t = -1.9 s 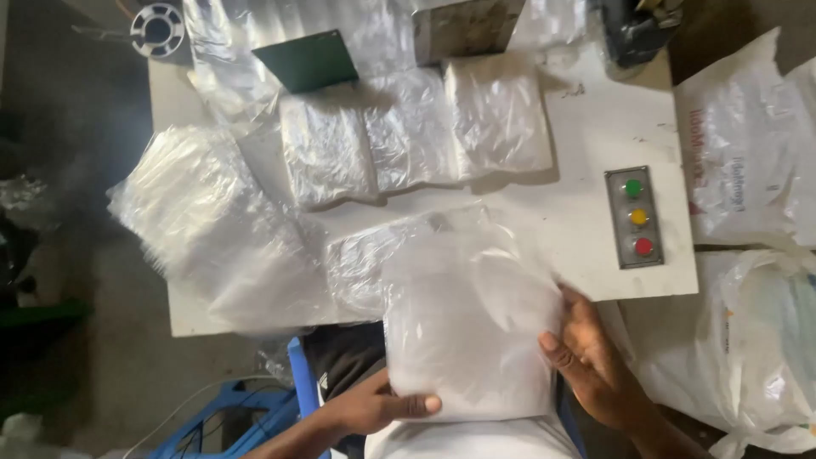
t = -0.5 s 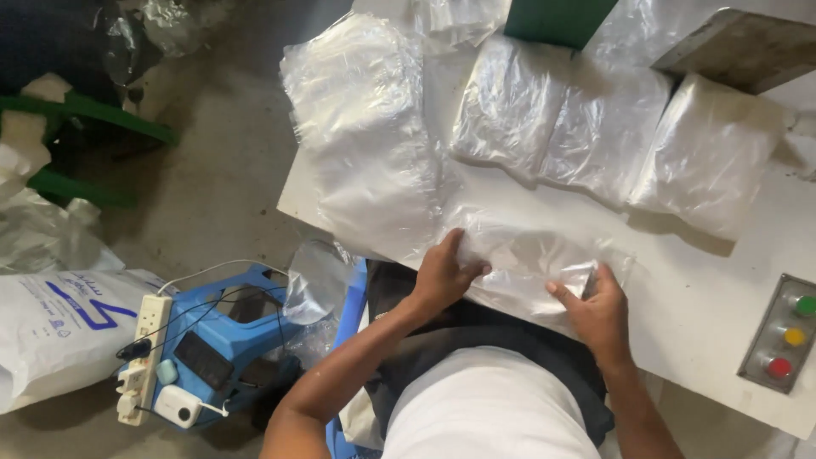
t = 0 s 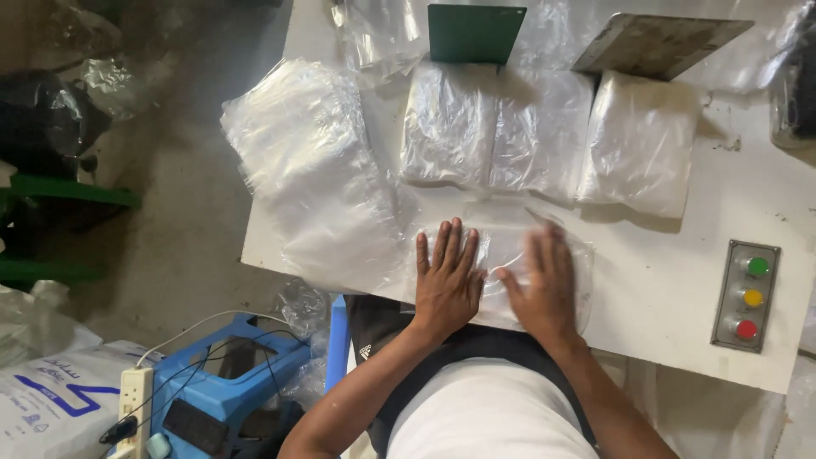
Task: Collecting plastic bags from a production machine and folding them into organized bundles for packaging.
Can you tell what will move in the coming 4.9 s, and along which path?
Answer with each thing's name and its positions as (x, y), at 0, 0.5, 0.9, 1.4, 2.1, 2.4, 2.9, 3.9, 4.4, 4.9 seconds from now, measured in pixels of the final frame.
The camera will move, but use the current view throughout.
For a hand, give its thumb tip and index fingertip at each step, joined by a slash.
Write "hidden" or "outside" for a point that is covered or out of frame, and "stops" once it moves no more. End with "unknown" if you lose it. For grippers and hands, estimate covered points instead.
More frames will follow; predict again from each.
folded bundle of clear plastic bags: (500, 270) (505, 260) (540, 293) (574, 268) (588, 303) (509, 291) (530, 286) (527, 270) (544, 260) (545, 271)
single clear plastic wrapper bag: hidden hidden (362, 244) (452, 238) (484, 257) (547, 264) (521, 272) (541, 277) (571, 263) (546, 265)
left hand: (484, 268)/(476, 230) (477, 267)/(433, 229) (380, 248)/(375, 244) (457, 247)/(468, 260) (451, 245)/(455, 256) (475, 265)/(466, 252) (489, 263)/(511, 241) (609, 365)/(621, 348) (519, 272)/(529, 234) (509, 304)/(507, 279)
right hand: (495, 272)/(528, 234) (559, 304)/(547, 280) (528, 301)/(535, 290) (581, 330)/(595, 307) (608, 329)/(606, 283) (570, 305)/(569, 288) (533, 314)/(535, 274) (622, 308)/(556, 298) (451, 281)/(461, 228) (532, 297)/(534, 273)

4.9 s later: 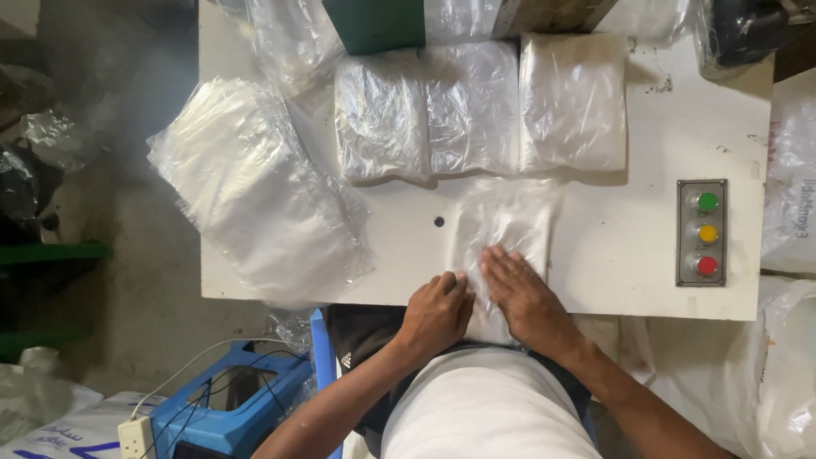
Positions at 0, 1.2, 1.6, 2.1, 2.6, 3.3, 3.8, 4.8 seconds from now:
folded bundle of clear plastic bags: (502, 255) (487, 307) (423, 243) (438, 227) (466, 240) (387, 115) (385, 114) (385, 125)
single clear plastic wrapper bag: (502, 249) (492, 309) (429, 243) (444, 226) (466, 241) (380, 116) hidden hidden
left hand: (475, 293)/(469, 269) (484, 282)/(471, 281) (424, 281)/(425, 266) (451, 265)/(450, 254) (495, 272)/(495, 268) (363, 158)/(339, 116) (423, 115)/(402, 66) (277, 69)/(282, 105)
right hand: (493, 284)/(490, 260) (552, 262)/(552, 261) outside/(778, 11) (727, 96)/(734, 96) (493, 257)/(503, 273) (393, 124)/(421, 59) (515, 105)/(549, 55) (669, 101)/(697, 86)

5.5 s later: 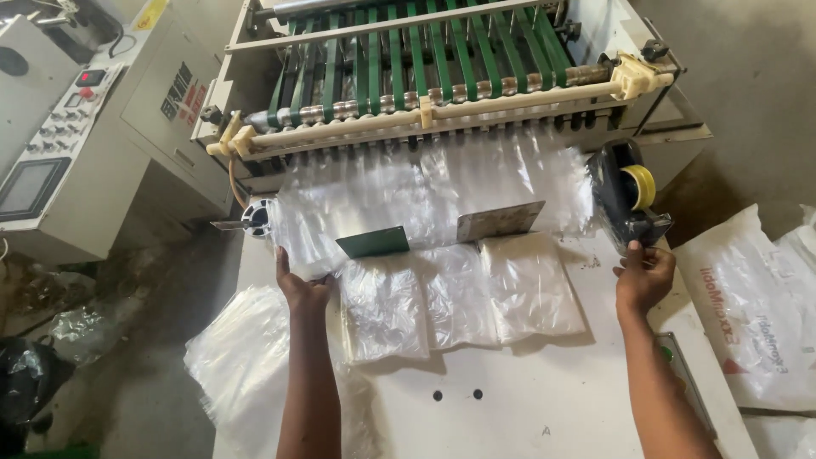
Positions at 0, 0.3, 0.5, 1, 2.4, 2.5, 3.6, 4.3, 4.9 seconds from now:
stack of clear plastic bags: (351, 208) (351, 208) (351, 208) (348, 212) (212, 248) (225, 270) (488, 430) (477, 431) (503, 420)
stack of clear plastic bags: (507, 182) (507, 182) (507, 182) (505, 182) (599, 245) (594, 269) (618, 342) stops
left hand: (280, 247)/(294, 257) (285, 237)/(301, 239) (281, 233)/(295, 241) (276, 222)/(299, 223) (273, 270)/(213, 276) (284, 301)/(219, 297) (432, 452)/(432, 449) (454, 440)/(448, 414) (318, 447)/(311, 452)
right hand: (635, 243)/(639, 255) (627, 225)/(626, 237) (613, 221)/(606, 236) (584, 192)/(589, 194) (642, 297)/(636, 273) (638, 335)/(628, 302) outside/(559, 419) outside/(495, 440) (513, 439)/(508, 414)

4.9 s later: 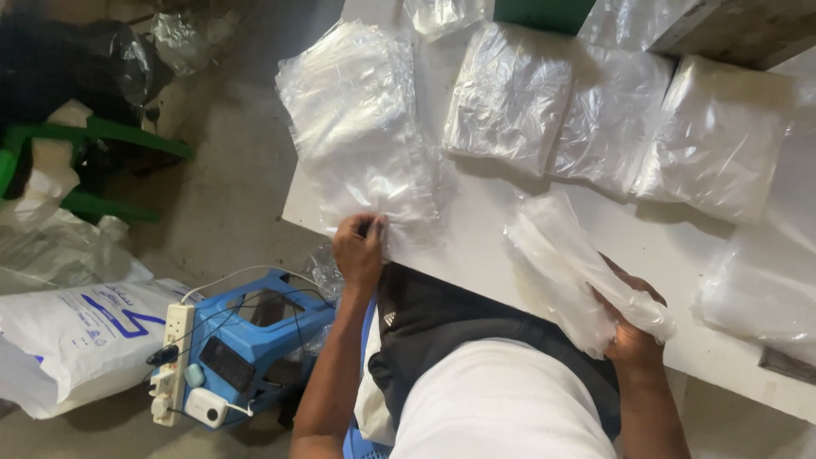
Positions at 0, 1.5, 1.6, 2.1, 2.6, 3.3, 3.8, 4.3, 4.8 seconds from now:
stack of clear plastic bags: (580, 274) (569, 297) (649, 315) (608, 305) (563, 298) (605, 258) (588, 245) (554, 243) (558, 267)
single clear plastic wrapper bag: (370, 179) hidden (554, 271) (548, 265) (549, 241) (557, 233) (562, 226) (572, 260) (587, 274)
left hand: (387, 219)/(378, 221) (515, 257)/(516, 263) (511, 253)/(517, 256) (536, 257)/(533, 268) (529, 249)/(540, 229) (575, 282)/(579, 289) (630, 340)/(638, 332) (593, 322)/(615, 297) (553, 255)/(556, 218)
right hand: (596, 293)/(603, 269) (588, 307)/(610, 278) (626, 312)/(645, 284) (651, 343)/(615, 309) (606, 335)/(584, 297) (609, 348)/(615, 284) (626, 289)/(616, 288) (605, 253)/(604, 229) (715, 269)/(708, 230)

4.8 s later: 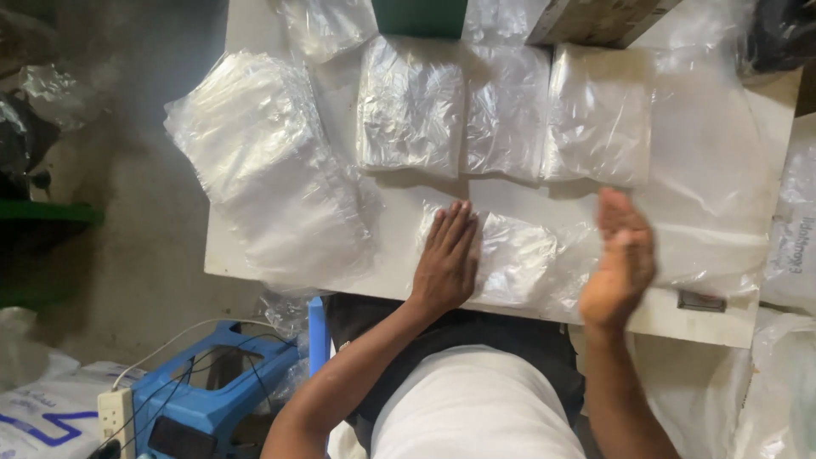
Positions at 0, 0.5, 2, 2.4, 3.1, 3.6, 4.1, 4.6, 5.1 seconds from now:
stack of clear plastic bags: (491, 259) (494, 263) (489, 277) (489, 277) (489, 277) hidden hidden hidden hidden
stack of clear plastic bags: (708, 185) (708, 185) (514, 409) (497, 404) (494, 256) (495, 254) (509, 270) (488, 281) (503, 284)
single clear plastic wrapper bag: (516, 261) (512, 265) (513, 281) (513, 281) (513, 281) hidden hidden hidden hidden
single clear plastic wrapper bag: hidden hidden hidden hidden hidden hidden hidden (326, 240) (352, 227)
left hand: (482, 250)/(477, 214) (465, 256)/(460, 219) (471, 394)/(482, 399) (489, 369)/(518, 347) (447, 273)/(437, 245) (472, 258)/(474, 216) (470, 258)/(437, 213) (379, 252)/(370, 243) (345, 251)/(350, 251)
right hand: (617, 236)/(606, 201) (521, 258)/(543, 212) (538, 412)/(458, 371) (602, 431)/(478, 360) (504, 295)/(522, 267) (435, 273)/(448, 224) (542, 264)/(534, 243) (495, 292)/(496, 279) (521, 303)/(516, 282)

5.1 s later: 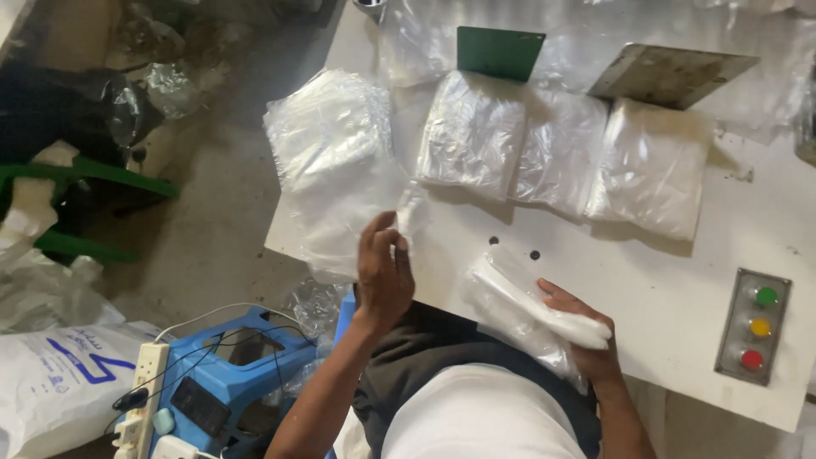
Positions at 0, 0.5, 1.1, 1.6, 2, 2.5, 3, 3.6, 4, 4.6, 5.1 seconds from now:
stack of clear plastic bags: (533, 309) (694, 342) (605, 319) (617, 338) (554, 327) (567, 303) (527, 278) (528, 285) (567, 287) (557, 298) (541, 332)
single clear plastic wrapper bag: (408, 219) (535, 295) (493, 266) (521, 289) (528, 278) (554, 260) (517, 264) (541, 289) (593, 295) (561, 286) (544, 323)
left hand: (398, 239)/(402, 241) (465, 248)/(518, 270) (481, 263)/(473, 268) (498, 277)/(491, 281) (521, 291)/(500, 297) (510, 281)/(540, 269) (585, 326)/(588, 317) (578, 369)/(598, 350) (488, 277)/(501, 234) (521, 315)/(514, 294) (556, 286)/(554, 261)
right hand: (549, 326)/(547, 304) (708, 372)/(721, 365) (628, 342)/(635, 322) (599, 334)/(596, 316) (543, 335)/(532, 301) (561, 319)/(564, 295) (561, 316)/(566, 301) (611, 295)/(614, 274) (503, 272)/(520, 233) (542, 315)/(549, 290) (582, 287)/(587, 277)

